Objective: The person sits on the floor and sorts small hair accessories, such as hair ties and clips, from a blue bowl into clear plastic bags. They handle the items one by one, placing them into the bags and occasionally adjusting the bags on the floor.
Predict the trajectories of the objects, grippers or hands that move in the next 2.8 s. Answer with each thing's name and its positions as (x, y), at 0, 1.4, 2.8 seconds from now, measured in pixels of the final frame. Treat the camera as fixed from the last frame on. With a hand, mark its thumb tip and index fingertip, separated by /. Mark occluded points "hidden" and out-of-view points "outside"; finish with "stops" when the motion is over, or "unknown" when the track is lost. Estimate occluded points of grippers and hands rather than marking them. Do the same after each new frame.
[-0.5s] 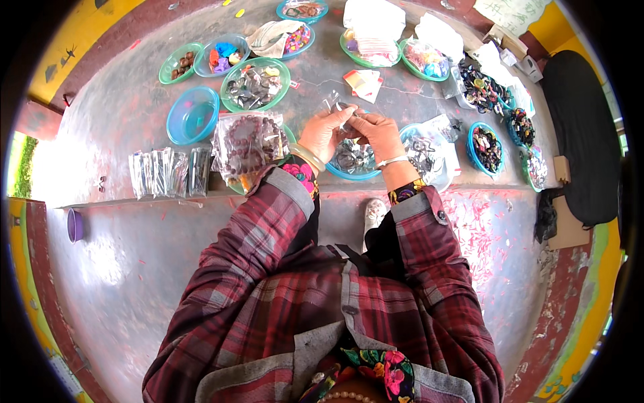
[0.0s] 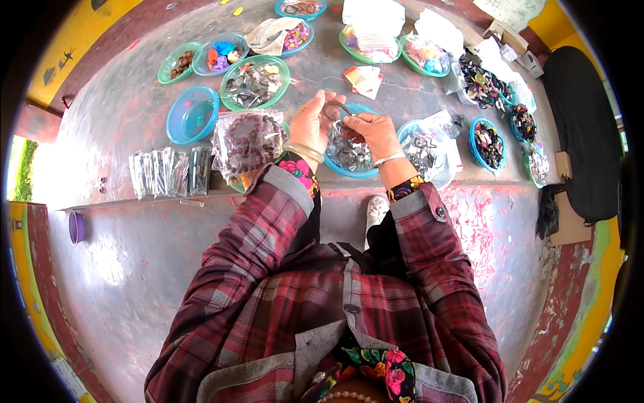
dark brown hair tie: (338, 113) hidden (354, 117)
small clear plastic bag: (347, 131) (428, 160) hidden
left hand: (322, 94)/(332, 96) (316, 100)/(326, 103) (345, 104)/(356, 110)
right hand: (347, 118)/(345, 125) (425, 149)/(424, 155) (364, 109)/(359, 113)

